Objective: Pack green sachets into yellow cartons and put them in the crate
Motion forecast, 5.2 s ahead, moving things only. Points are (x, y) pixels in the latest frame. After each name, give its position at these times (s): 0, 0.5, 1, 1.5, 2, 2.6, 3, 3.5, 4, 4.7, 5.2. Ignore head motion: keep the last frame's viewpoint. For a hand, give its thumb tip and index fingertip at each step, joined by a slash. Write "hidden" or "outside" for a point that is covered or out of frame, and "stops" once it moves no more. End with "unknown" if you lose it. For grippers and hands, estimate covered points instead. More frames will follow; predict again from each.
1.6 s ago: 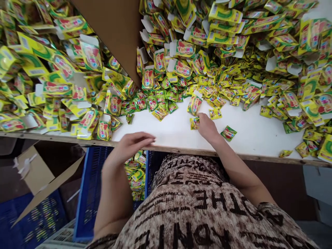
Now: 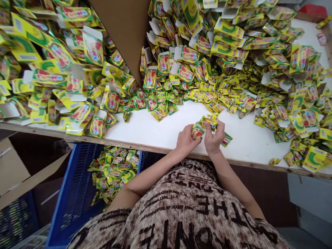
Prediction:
yellow carton: (210, 122) (200, 130) (192, 139) (196, 147) (192, 145) (194, 145) (196, 145) hidden hidden hidden hidden
green sachet: (227, 139) (227, 139) (227, 139) (227, 139) (227, 139) (227, 139) (227, 139) (205, 136) (204, 131) (202, 132) hidden
bunch of open yellow cartons: (166, 71) (166, 71) (166, 71) (166, 71) (166, 71) (166, 71) (166, 71) (166, 71) (167, 69) (188, 99) (191, 107)
open yellow carton: (187, 54) (187, 54) (187, 54) (187, 54) (187, 54) (187, 54) (187, 54) (187, 54) (187, 54) (187, 54) (192, 59)
left hand: (199, 138)/(195, 127) (200, 139)/(195, 130) (199, 142)/(197, 137) (195, 141)/(198, 138) (194, 135)/(195, 134) (196, 143)/(197, 138) (194, 144)/(197, 136) (123, 160)/(122, 158) (178, 62)/(170, 59) (197, 113)/(201, 105) (193, 70)/(187, 55)
right hand: (208, 125)/(210, 124) (203, 132)/(200, 128) (195, 140)/(193, 139) (203, 142)/(203, 135) (197, 137)/(198, 134) (198, 141)/(198, 139) (205, 144)/(203, 138) (206, 138)/(205, 135) (202, 132)/(200, 132) (200, 135)/(200, 135) (239, 93)/(242, 91)

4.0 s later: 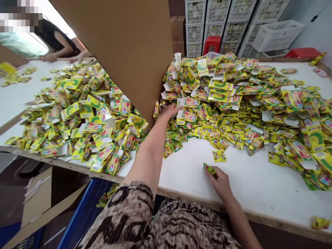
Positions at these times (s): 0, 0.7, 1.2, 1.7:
bunch of open yellow cartons: (174, 112) (190, 139) (196, 142) (195, 155)
open yellow carton: (189, 102) (189, 102) (193, 104) (198, 132)
left hand: (182, 107)/(176, 105) (197, 154)/(202, 144) (194, 111)/(189, 101) (196, 144)/(201, 130)
right hand: (207, 171)/(206, 170) (205, 174)/(206, 174) (242, 128)/(246, 125) (220, 139)/(218, 134)

